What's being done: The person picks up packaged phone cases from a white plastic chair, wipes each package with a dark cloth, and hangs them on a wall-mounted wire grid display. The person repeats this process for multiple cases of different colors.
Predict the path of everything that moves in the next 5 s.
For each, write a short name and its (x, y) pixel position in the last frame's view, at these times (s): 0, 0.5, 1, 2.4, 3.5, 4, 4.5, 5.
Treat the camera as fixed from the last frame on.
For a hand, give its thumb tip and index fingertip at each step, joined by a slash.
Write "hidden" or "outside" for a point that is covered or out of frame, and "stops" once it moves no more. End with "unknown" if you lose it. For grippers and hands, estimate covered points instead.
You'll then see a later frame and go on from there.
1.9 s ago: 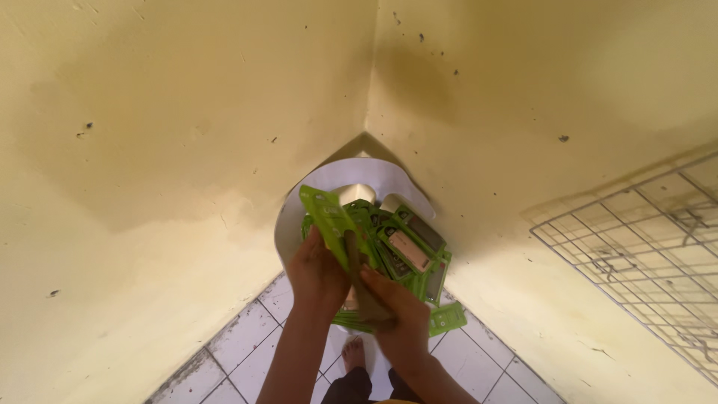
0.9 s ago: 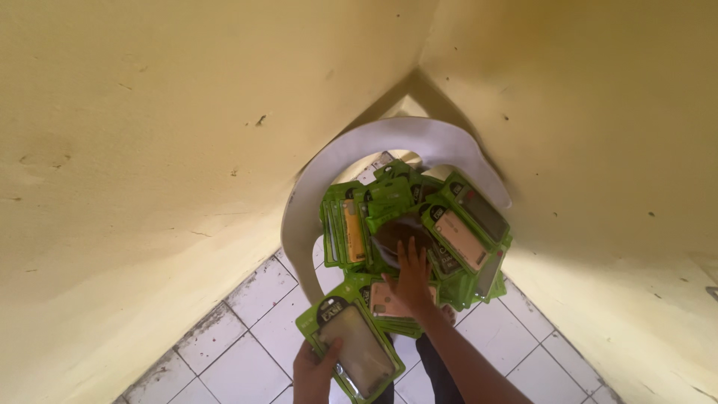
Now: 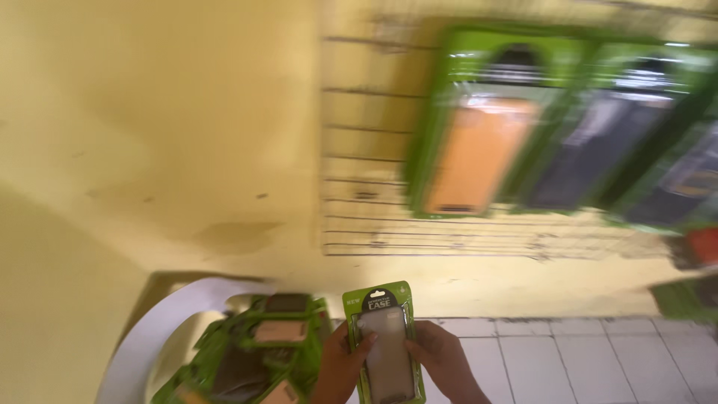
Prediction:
clear phone case in green package: (386, 348) (625, 333) outside outside hidden hidden hidden hidden
pink phone case in green package: (276, 331) (276, 331) (276, 331) (276, 331) (276, 331) (304, 312) (307, 316) hidden
left hand: (374, 338)/(371, 323) (588, 342)/(579, 318) outside outside (263, 381)/(259, 372) (265, 399)/(262, 394) (270, 389)/(267, 386) (278, 387)/(255, 386)
right hand: (409, 345)/(403, 329) (657, 336)/(647, 317) outside unknown

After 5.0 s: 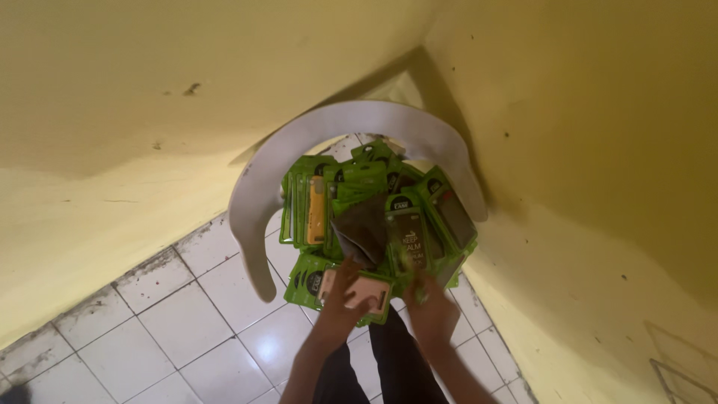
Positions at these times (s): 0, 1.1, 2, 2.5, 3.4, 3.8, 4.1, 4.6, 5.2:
dark wiping cloth: (361, 232) (364, 221) hidden outside outside outside outside hidden outside
pink phone case in green package: hidden (286, 325) outside (378, 400) outside outside outside outside (330, 307)
left hand: (371, 295)/(351, 259) (278, 316)/(294, 314) (320, 364)/(377, 348) (318, 350)/(399, 348) outside/(315, 339) outside/(391, 401) outside/(345, 364) (313, 306)/(380, 321) (266, 223)/(339, 224)
right hand: (410, 284)/(420, 270) (364, 235)/(373, 232) outside outside (500, 397)/(457, 369) outside outside/(441, 397) outside outside

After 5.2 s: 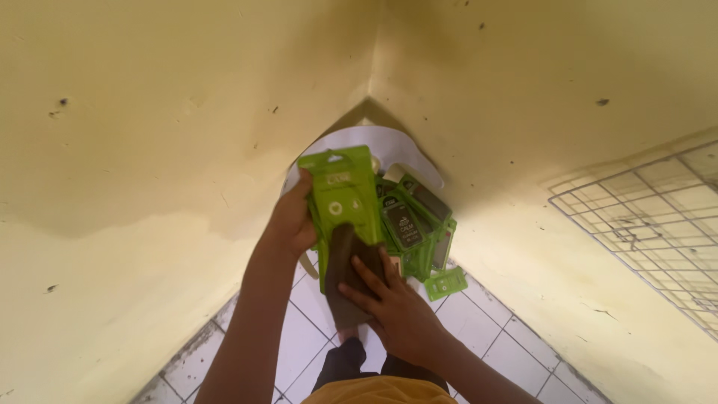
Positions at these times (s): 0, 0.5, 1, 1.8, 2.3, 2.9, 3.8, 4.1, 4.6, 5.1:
dark wiping cloth: (351, 275) (380, 227) (348, 206) (353, 215) stops
pink phone case in green package: (346, 217) (313, 255) (336, 282) (559, 367) outside hidden hidden hidden hidden hidden
left hand: (301, 168)/(334, 164) (270, 229)/(296, 222) (302, 259)/(323, 255) (546, 343)/(533, 302) outside unknown
right hand: (370, 324)/(343, 289) (380, 234)/(379, 217) (351, 242)/(354, 223) (605, 368)/(580, 348) outside unknown

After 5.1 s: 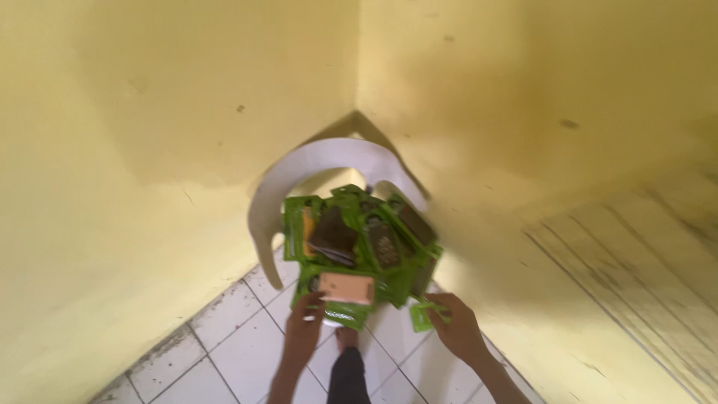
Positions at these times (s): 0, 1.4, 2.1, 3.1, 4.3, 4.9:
dark wiping cloth: (333, 236) (333, 236) (330, 244) (354, 225) (355, 198) (395, 261)
black Keep Calm phone case in green package: (381, 241) (358, 228) (271, 256) (330, 212) (352, 267) (353, 266)
left hand: (321, 307)/(321, 296) (353, 282)/(351, 274) (288, 286)/(288, 289) (312, 213)/(342, 208) (342, 226)/(359, 201) (358, 226)/(345, 192)
right hand: (429, 310)/(428, 296) (364, 273)/(386, 239) (321, 274)/(334, 243) (339, 285)/(332, 224) (380, 248)/(340, 189) (392, 251)/(392, 239)

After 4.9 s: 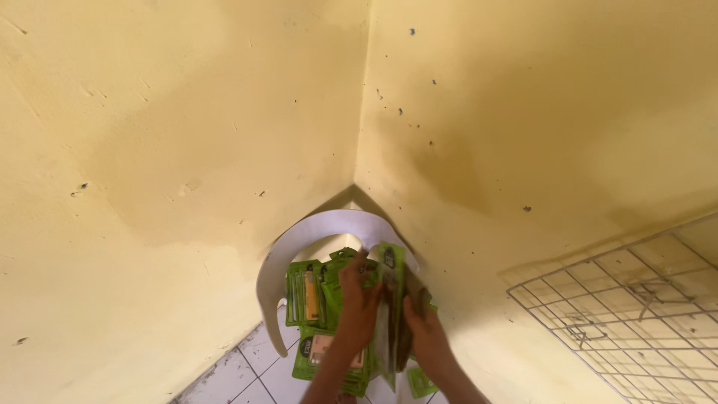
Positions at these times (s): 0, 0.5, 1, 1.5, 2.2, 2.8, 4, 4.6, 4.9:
dark wiping cloth: (412, 311) (432, 283) (349, 329) (363, 349) (355, 309) stops
black Keep Calm phone case in green package: (388, 314) (379, 332) (340, 323) (277, 332) (374, 334) outside hidden hidden hidden
left hand: (379, 282)/(365, 254) (363, 296)/(363, 299) (301, 287)/(331, 286) (247, 313)/(270, 306) (387, 363)/(361, 319) outside unknown
right hand: (409, 302)/(406, 291) (440, 281)/(423, 278) (343, 381)/(324, 330) (370, 344)/(369, 333) (376, 346)/(371, 342) outside unknown

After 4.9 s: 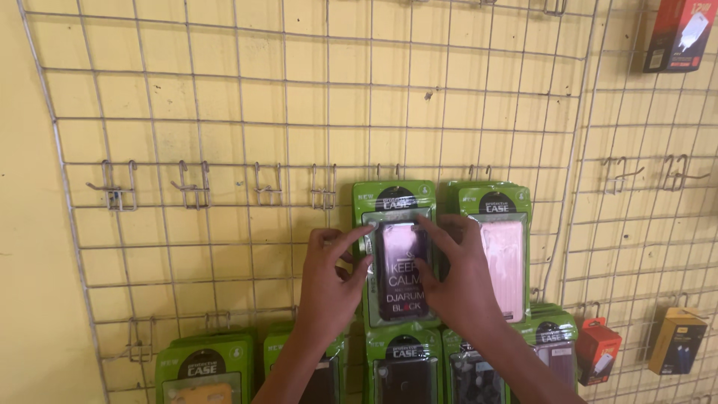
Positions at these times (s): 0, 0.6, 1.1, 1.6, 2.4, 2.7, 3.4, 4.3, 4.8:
left hand: (371, 259)/(372, 226) outside outside outside outside outside outside outside outside
right hand: (418, 263)/(418, 213) outside outside outside outside outside outside outside outside

